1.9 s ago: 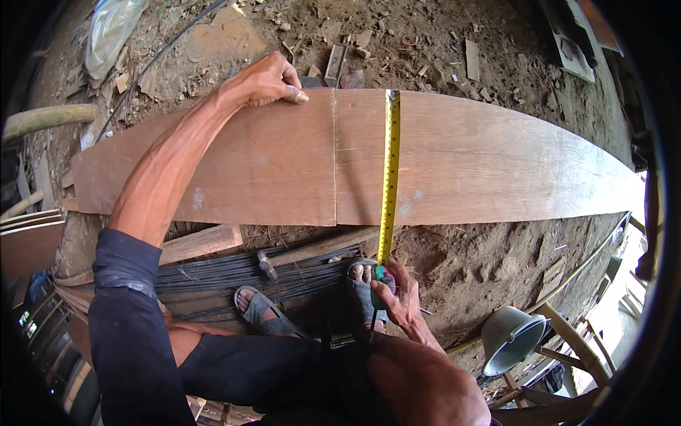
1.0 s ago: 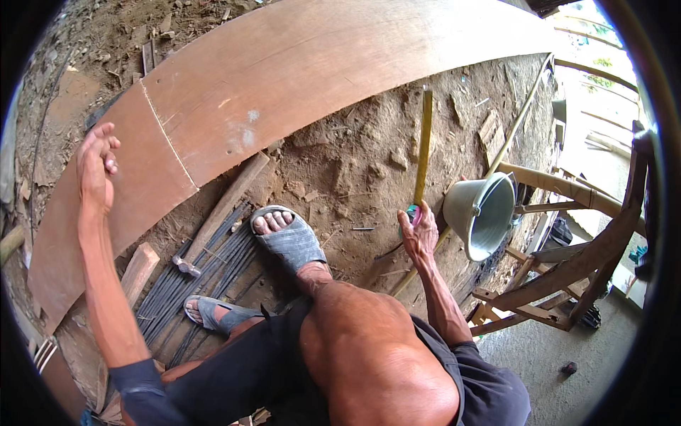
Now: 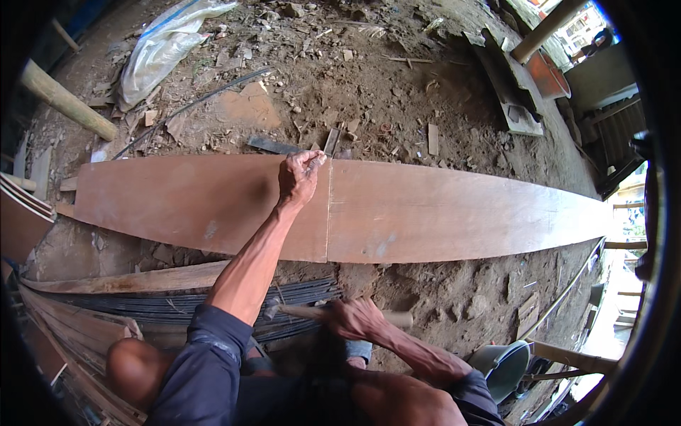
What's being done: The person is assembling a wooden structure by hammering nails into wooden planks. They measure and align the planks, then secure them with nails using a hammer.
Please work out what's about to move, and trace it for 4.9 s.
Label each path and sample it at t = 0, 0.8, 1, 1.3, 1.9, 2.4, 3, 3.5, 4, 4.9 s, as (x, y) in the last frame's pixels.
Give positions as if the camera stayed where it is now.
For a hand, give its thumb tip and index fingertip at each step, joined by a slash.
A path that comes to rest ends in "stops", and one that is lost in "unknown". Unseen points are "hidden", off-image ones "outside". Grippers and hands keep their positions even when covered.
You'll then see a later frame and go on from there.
wooden-handled hammer: (325, 315) (399, 224) (381, 188) (350, 186) (369, 181) (351, 182) (366, 176) (380, 153) (451, 148) (396, 231)
left hand: (321, 157)/(318, 154) (324, 161)/(322, 159) (322, 160)/(323, 160) (320, 165)/(322, 164) (308, 159)/(309, 148) (307, 149)/(293, 163) (301, 140)/(294, 157) (302, 144)/(296, 160) (301, 143)/(296, 159) (299, 154)/(296, 141)
right hand: (332, 324)/(333, 312) (384, 260)/(389, 240) (373, 225)/(399, 190) (351, 219)/(363, 185) (363, 213)/(383, 183) (360, 219)/(371, 185) (371, 209)/(385, 178) (386, 213)/(393, 191) (406, 201)/(415, 190) (382, 265)/(398, 252)

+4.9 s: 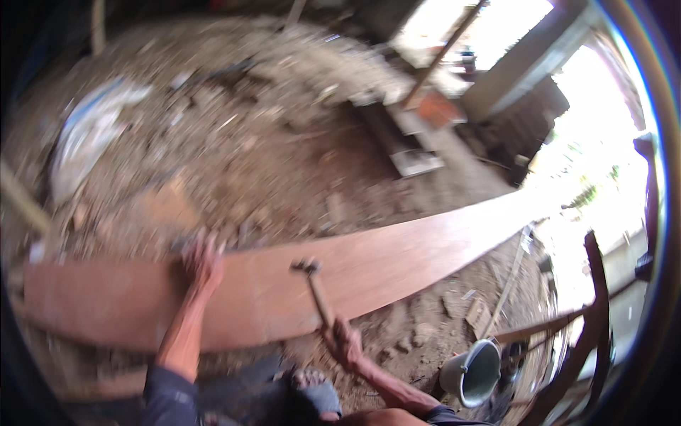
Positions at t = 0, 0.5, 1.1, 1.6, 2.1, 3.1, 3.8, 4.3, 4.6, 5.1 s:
wooden-handled hammer: (321, 301) (373, 372) stops
small metal nails: hidden hidden hidden hidden hidden hidden hidden (464, 360) (347, 348) hidden
left hand: (219, 248)/(214, 236) (267, 340)/(265, 313) (241, 336)/(248, 317) (218, 331)/(226, 309) unknown
right hand: (320, 331)/(330, 317) (364, 347)/(366, 339) (460, 350)/(465, 347) (461, 379)/(457, 377) (450, 374)/(449, 370) (447, 383)/(445, 380) (448, 382)/(447, 382) (464, 365)/(463, 360) (346, 354)/(346, 353) (477, 356)/(474, 359)

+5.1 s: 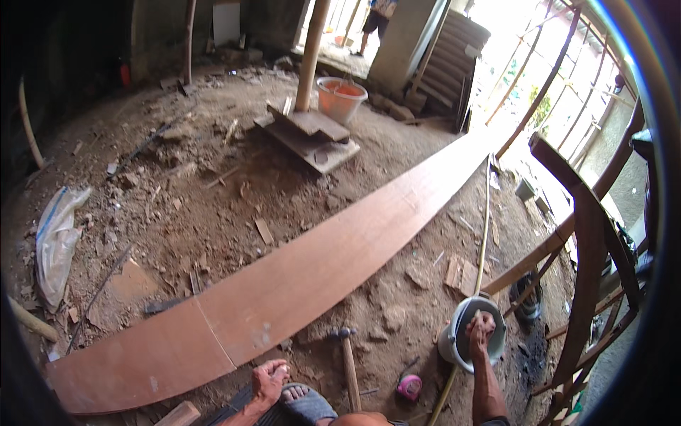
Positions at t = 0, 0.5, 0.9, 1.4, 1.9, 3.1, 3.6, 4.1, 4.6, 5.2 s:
wooden-handled hammer: (350, 370) (350, 370) (350, 370) (350, 370) (350, 370) (373, 356) (284, 367) (303, 366) (309, 371) (259, 373)
small metal nails: hidden hidden hidden (323, 366) (296, 361) hidden hidden hidden hidden hidden
left hand: (283, 367)/(286, 364) (279, 366)/(280, 362) (283, 372)/(284, 367) (317, 355)/(327, 351) (285, 363)/(291, 357) (234, 367)/(233, 365) (237, 370)/(238, 366) (236, 366)/(236, 363) (206, 381)/(219, 382) (203, 370)/(218, 371)
right hand: (474, 313)/(473, 316) (457, 334)/(452, 335) (495, 332)/(494, 334) (323, 369)/(327, 375) (315, 357)/(305, 356) (388, 372)/(385, 371) (297, 390)/(286, 361) (294, 387)/(281, 362) (299, 387)/(285, 367) (283, 382)/(284, 369)

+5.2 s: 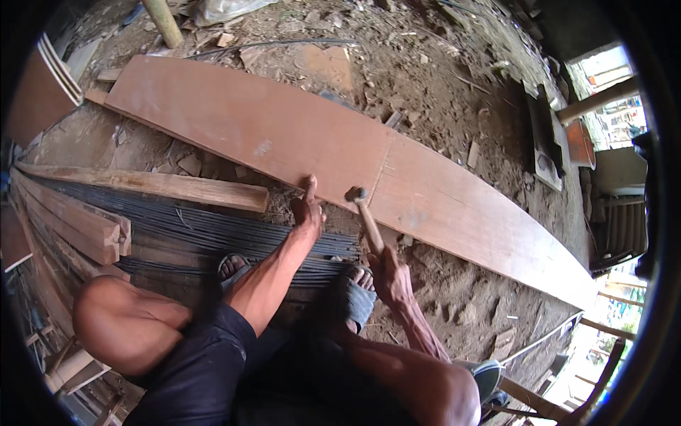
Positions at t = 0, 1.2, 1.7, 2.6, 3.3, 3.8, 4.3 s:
wooden-handled hammer: (371, 230) (378, 234) (378, 89) (313, 81) (321, 76) (317, 72) (349, 45)
left hand: (313, 176)/(319, 190) (317, 179)/(322, 193) (321, 196)/(332, 212) (224, 174)/(231, 170) (226, 139)/(228, 152) (230, 147)/(237, 156) (221, 124)/(224, 122)
right hand: (373, 258)/(384, 249) (377, 257)/(387, 255) (413, 115)/(425, 128) (334, 105)/(342, 106) (334, 101)/(347, 104) (328, 102)/(342, 107) (339, 113)/(351, 111)

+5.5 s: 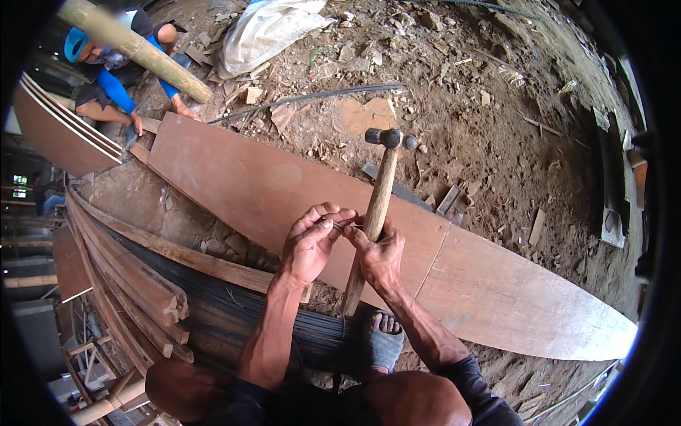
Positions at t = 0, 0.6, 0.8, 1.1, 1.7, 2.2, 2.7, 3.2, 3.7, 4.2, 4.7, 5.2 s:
wooden-handled hammer: (376, 213) (378, 213) (380, 213) (383, 215) (407, 203) (392, 230) (370, 206) (358, 199) (369, 188) (368, 187) (358, 183) (369, 187)
small metal nails: (343, 225) (350, 232) (353, 231) hidden hidden hidden hidden (331, 218) (343, 199) (285, 161) (288, 149) (294, 150)
left hand: (329, 222)/(336, 209) (335, 232)/(336, 218) (344, 238)/(347, 228) (352, 240)/(359, 232) (294, 162)/(291, 159) (292, 159)/(291, 157) (300, 169)/(303, 169) (305, 188)/(306, 186) (330, 201)/(333, 191) (287, 161)/(285, 158) (288, 148)/(284, 151) (291, 151)/(288, 157)
right hand: (350, 230)/(360, 222) (359, 233)/(369, 229) (365, 233)/(374, 226) (370, 230)/(375, 222) (391, 216)/(402, 213) (382, 248)/(393, 242) (352, 226)/(365, 218) (340, 221)/(352, 213) (348, 204)/(360, 194) (355, 203)/(368, 192) (352, 201)/(367, 183) (360, 203)/(373, 187)

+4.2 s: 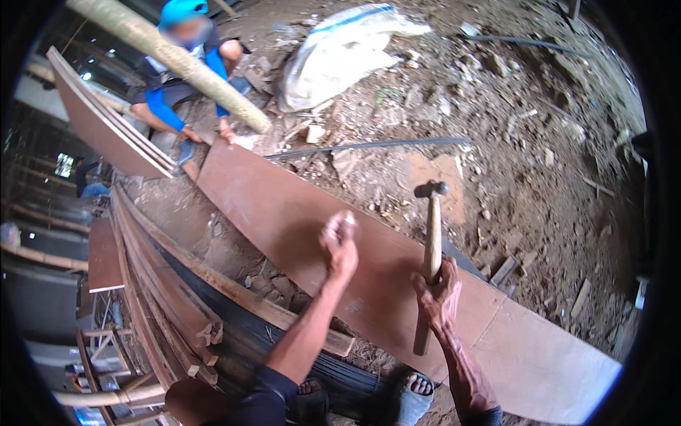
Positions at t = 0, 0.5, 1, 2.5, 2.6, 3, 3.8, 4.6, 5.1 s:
wooden-handled hammer: (432, 261) (422, 254) (431, 256) (471, 277) (469, 278) (461, 276) (447, 261) (439, 273) (435, 255)
small metal nails: (349, 219) (353, 205) (358, 207) (351, 227) (350, 228) (345, 227) (378, 236) hidden hidden
left hand: (351, 220)/(349, 216) (352, 204)/(348, 206) (355, 208)/(351, 213) (351, 229)/(348, 224) (351, 229)/(348, 224) (344, 228)/(345, 225) (373, 238)/(374, 236) (366, 238)/(369, 229) (353, 205)/(349, 206)
right hand: (417, 276)/(431, 265) (413, 271)/(431, 254) (421, 272)/(435, 256) (462, 285)/(460, 285) (459, 286)/(458, 286) (449, 289)/(453, 284) (417, 315)/(446, 277) (432, 294)/(439, 273) (423, 269)/(433, 263)

